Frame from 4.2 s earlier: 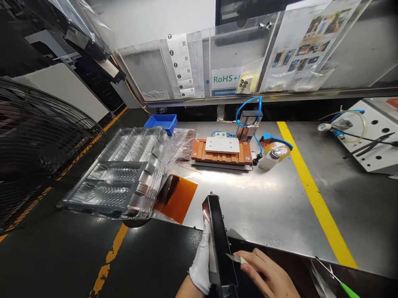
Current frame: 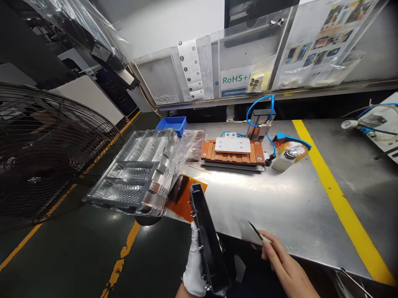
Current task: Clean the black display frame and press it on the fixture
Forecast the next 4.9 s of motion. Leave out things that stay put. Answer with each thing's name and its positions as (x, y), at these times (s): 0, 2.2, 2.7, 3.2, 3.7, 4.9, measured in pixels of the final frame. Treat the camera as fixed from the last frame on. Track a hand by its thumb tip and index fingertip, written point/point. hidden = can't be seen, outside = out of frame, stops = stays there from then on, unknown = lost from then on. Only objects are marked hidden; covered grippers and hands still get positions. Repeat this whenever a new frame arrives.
black display frame: (209, 240) (191, 248) (203, 235) (231, 264) (232, 262) (232, 258)
slim metal scraper knife: (262, 238) (254, 266) (261, 251) (259, 258) (255, 259) (257, 272)
left hand: (197, 227)/(211, 225) (171, 236)/(195, 210) (210, 254)/(209, 224) (226, 280)/(219, 241) (229, 280)/(221, 238) (224, 271)/(216, 235)
right hand: (263, 247)/(254, 234) (247, 261)/(234, 259) (257, 251)/(245, 242) (246, 253)/(260, 270) (253, 252)/(255, 267) (253, 268)/(253, 286)

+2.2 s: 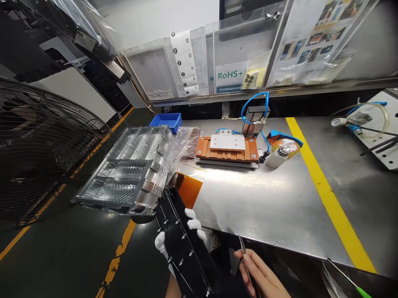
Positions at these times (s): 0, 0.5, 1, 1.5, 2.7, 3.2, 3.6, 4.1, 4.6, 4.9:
black display frame: (184, 247) (197, 233) (225, 259) (225, 257) (226, 254) (226, 253) (219, 246) (203, 245) stops
slim metal scraper knife: (247, 261) (254, 245) (251, 252) (248, 253) (250, 266) (253, 263) (256, 261) (245, 279) (248, 260) (255, 256)
left hand: (164, 235)/(188, 208) (203, 251)/(204, 221) (219, 275)/(213, 237) (222, 275)/(215, 234) (218, 266)/(210, 232) (219, 263)/(212, 231) (211, 253)/(213, 224) (198, 250)/(214, 225) stops
right hand: (240, 257)/(227, 254) (250, 246)/(239, 237) (239, 249)/(253, 264) (246, 248)/(248, 262) (246, 263)/(246, 279) unknown

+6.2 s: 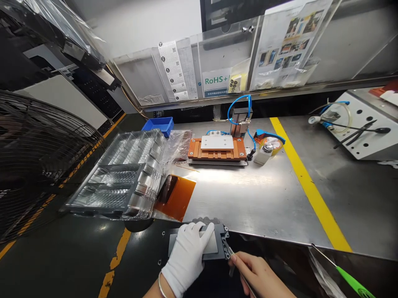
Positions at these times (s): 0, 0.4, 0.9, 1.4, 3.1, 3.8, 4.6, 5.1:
black display frame: (198, 244) (197, 244) (203, 236) (204, 237) (205, 248) (199, 239) (193, 234) (194, 230)
slim metal scraper knife: (239, 269) (242, 265) (241, 258) (239, 250) (240, 243) (229, 246) (226, 245) (226, 244)
left hand: (196, 251)/(212, 224) (197, 251)/(211, 223) (188, 229)/(204, 216) (204, 246)/(218, 245) (207, 249)/(212, 247) (203, 241)/(207, 235) (199, 234)/(204, 229) (202, 230)/(204, 222)

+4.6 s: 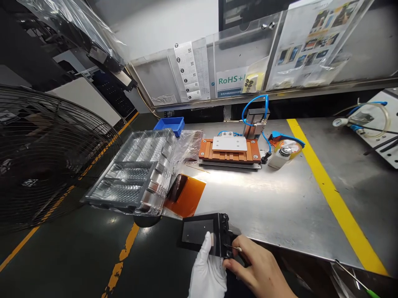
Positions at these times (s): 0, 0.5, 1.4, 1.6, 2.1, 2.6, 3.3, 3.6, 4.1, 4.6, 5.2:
black display frame: (205, 234) (205, 230) (184, 234) (186, 233) (189, 230) (193, 229) (202, 228) (190, 231) (181, 237) stops
slim metal scraper knife: (240, 250) (240, 248) (238, 259) (238, 257) (262, 239) (264, 238) (267, 244) (264, 236) (241, 263) (239, 267) (242, 263)
left hand: (212, 235)/(217, 230) (213, 231)/(217, 223) (204, 230)/(208, 225) (206, 229)/(208, 225) (212, 230)/(211, 222) (216, 233)/(216, 233) (218, 232)/(220, 233) (218, 239)/(210, 229) (210, 240)/(205, 232) (220, 251)/(214, 238) (213, 241)/(214, 232)
right hand: (225, 258)/(237, 260) (228, 246)/(240, 254) (230, 244)/(224, 254) (232, 244)/(232, 263) (233, 241)/(235, 234) (235, 245)/(242, 244) (237, 258)/(246, 250) (235, 242)/(245, 242) (229, 241)/(232, 265) (224, 242)/(233, 268) (229, 242)/(226, 256)

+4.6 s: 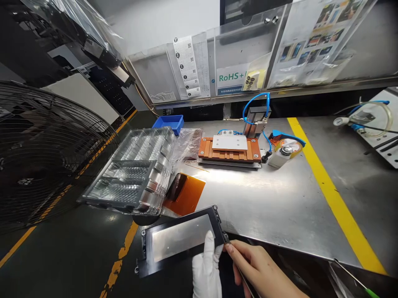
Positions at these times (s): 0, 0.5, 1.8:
black display frame: (182, 240) (183, 238) (239, 265)
slim metal scraper knife: (240, 269) (243, 265) (269, 231)
left hand: (220, 252)/(214, 239) (213, 242)/(214, 233) (220, 246)/(238, 260)
right hand: (225, 244)/(233, 271) (230, 243)/(226, 257) (251, 220)/(249, 229)

